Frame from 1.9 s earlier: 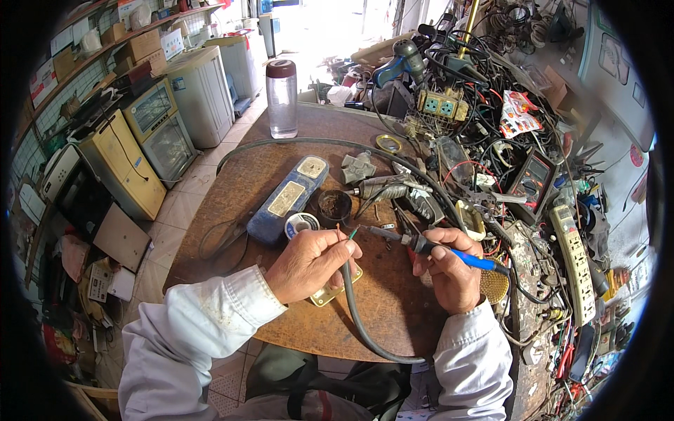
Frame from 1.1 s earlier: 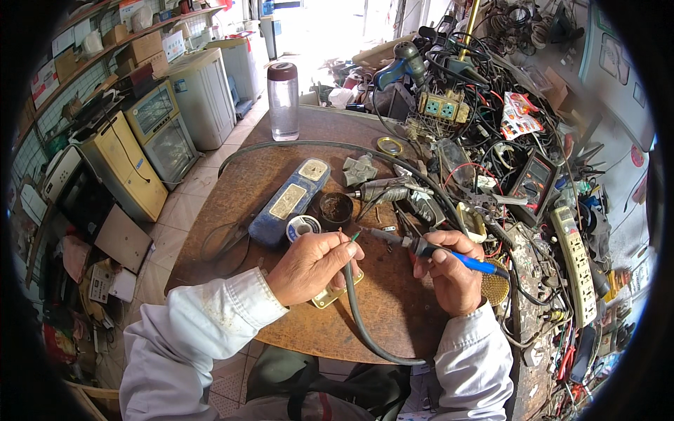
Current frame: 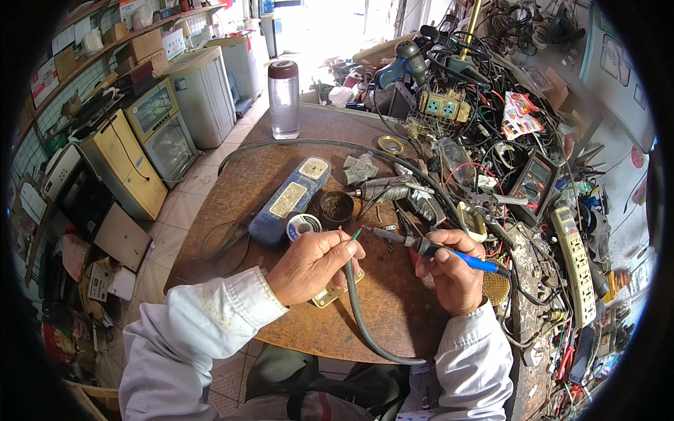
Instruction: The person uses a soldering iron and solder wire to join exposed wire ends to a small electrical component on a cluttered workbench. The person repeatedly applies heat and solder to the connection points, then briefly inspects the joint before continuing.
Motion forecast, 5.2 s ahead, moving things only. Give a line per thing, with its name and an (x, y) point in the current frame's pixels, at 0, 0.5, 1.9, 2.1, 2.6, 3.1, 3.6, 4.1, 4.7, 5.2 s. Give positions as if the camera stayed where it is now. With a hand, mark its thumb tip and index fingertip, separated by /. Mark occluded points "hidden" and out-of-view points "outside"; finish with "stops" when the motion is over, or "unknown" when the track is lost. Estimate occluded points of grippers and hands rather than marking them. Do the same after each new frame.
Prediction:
blue soldering iron: (433, 248) (433, 248) (433, 248) (433, 248) (434, 248) (448, 235) (449, 234) (444, 237) (489, 303) (530, 417)
thick grey cable: (356, 309) (356, 309) (355, 309) (356, 309) (355, 309) (356, 310) (356, 310) (354, 308) (443, 342) (451, 411)
left hand: (352, 245)/(357, 259) (354, 244)/(358, 259) (352, 245)/(356, 259) (353, 244)/(358, 258) (353, 246)/(357, 258) (355, 247)/(357, 258) (358, 249)/(360, 258) (355, 251)/(357, 257) (326, 230)/(331, 218) (305, 171)/(306, 149)
right hand: (442, 254)/(429, 239) (441, 254)/(428, 239) (440, 254)/(428, 238) (442, 253)/(430, 237) (443, 251)/(430, 237) (471, 225)/(448, 225) (469, 226)/(449, 223) (456, 241)/(447, 225) (482, 306)/(488, 277) (529, 410)/(555, 396)

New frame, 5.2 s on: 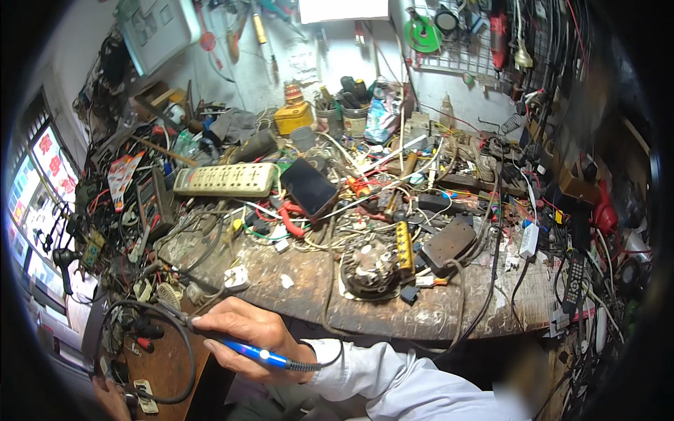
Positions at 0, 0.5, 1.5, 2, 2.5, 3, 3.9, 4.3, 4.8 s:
blue soldering iron: (226, 342) (265, 299) hidden hidden (249, 325) (246, 305) (102, 351) (103, 351) (103, 360)
small translucent flux jar: hidden hidden hidden hidden (355, 109) (170, 395) (112, 370) (110, 370) (112, 377)
left hand: (101, 370)/(91, 362) (312, 165)/(300, 160) (407, 181)/(417, 172) (409, 183)/(416, 171) (348, 126)/(379, 96) (164, 403)/(164, 379) (103, 371)/(113, 364) (102, 370)/(112, 366) (101, 373)/(116, 375)
right hand: (213, 342)/(197, 318) (247, 295)/(243, 273) (257, 310)/(244, 287) (250, 315)/(238, 294) (243, 314)/(233, 295) (245, 314)/(232, 287) (119, 383)/(100, 351) (119, 383)/(100, 352) (124, 391)/(101, 371)

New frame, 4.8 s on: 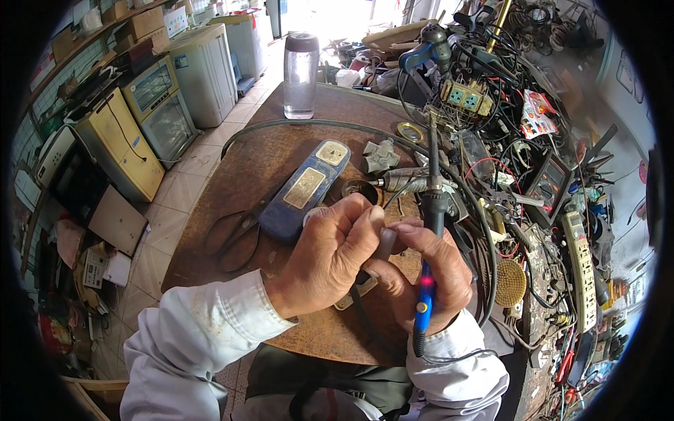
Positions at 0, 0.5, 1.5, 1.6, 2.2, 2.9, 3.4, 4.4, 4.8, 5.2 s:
blue soldering iron: (432, 234) (437, 220) (456, 218) (455, 219) (454, 223) (446, 227) (431, 239) (470, 221) (472, 207) (471, 204)
small translucent flux jar: (385, 243) (384, 233) (390, 237) (391, 240) (404, 246) (418, 252) (402, 264) (436, 244) (433, 232) (444, 225)
small green jar lid: hidden (376, 230) (400, 230) (401, 233) hidden hidden hidden hidden (451, 229) hidden
left hand: (380, 214)/(380, 235) (372, 202)/(378, 224) (405, 257)/(398, 214) (406, 259)/(399, 217) (420, 246)/(402, 224) (404, 242)/(404, 237) (396, 236)/(391, 254) (419, 245)/(422, 253) (416, 222)/(411, 248) (427, 219)/(422, 236)
right hand: (364, 270)/(399, 228) (368, 262)/(408, 215) (417, 244)/(444, 201) (421, 244)/(446, 201) (448, 243)/(452, 207) (425, 244)/(442, 213) (384, 263)/(409, 240) (447, 240)/(473, 209) (449, 256)/(478, 192) (443, 249)/(481, 189)

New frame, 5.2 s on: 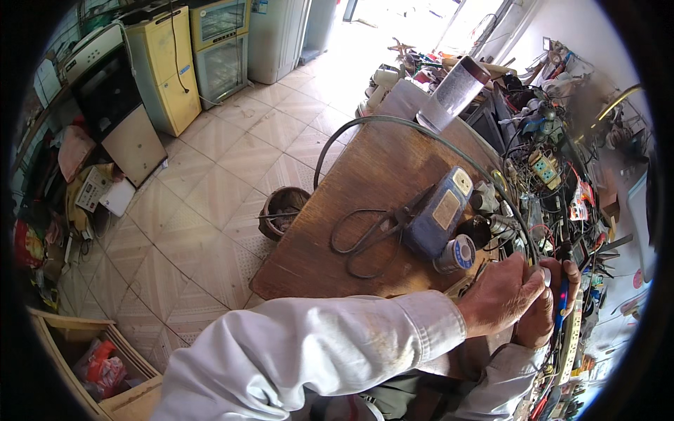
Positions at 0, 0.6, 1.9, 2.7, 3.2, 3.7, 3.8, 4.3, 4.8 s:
blue soldering iron: (564, 268) (577, 282) (521, 317) (534, 332) (546, 331) (548, 335) (546, 334) (539, 328) (528, 327)
small translucent flux jar: (543, 277) hidden (540, 266) (526, 279) (493, 327) (480, 314) stops
left hand: (541, 271)/(521, 280) (549, 272)/(530, 280) (545, 260)/(535, 265) (519, 295)/(526, 269) (483, 331)/(501, 315) (490, 306)/(511, 286) (503, 283)/(514, 270) (497, 251)/(503, 246) (489, 255)/(500, 252)
right hand: (545, 294)/(567, 260) (558, 290)/(577, 260) (503, 317)/(519, 304) (528, 325)/(541, 308) (543, 327)/(550, 314) (553, 356)/(552, 319) (554, 356)/(551, 318) (550, 317)/(537, 321) (539, 316)/(527, 322)

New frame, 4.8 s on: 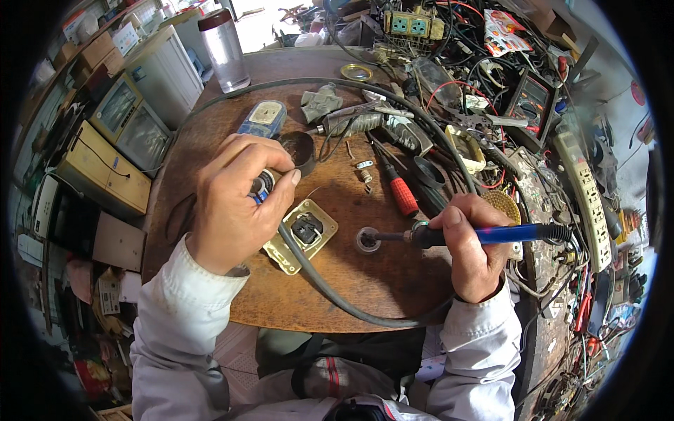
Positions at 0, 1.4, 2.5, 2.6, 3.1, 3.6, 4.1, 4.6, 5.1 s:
blue soldering iron: (442, 237) (427, 238) (429, 238) (425, 239) stops
left hand: (284, 174)/(280, 165) (284, 172)/(279, 167) (283, 172)/(277, 166) (284, 175)/(279, 169) (358, 258)/(355, 218) (348, 249)/(390, 190) (355, 252)/(386, 187) (350, 251)/(383, 190) (352, 251)/(381, 191)
right hand: (449, 214)/(441, 227) (427, 219)/(424, 230) (427, 219)/(426, 229) (423, 220)/(425, 230) (424, 219)/(427, 232) (420, 221)/(423, 233) (421, 221)/(424, 236) (430, 217)/(429, 229) (420, 221)/(423, 236)

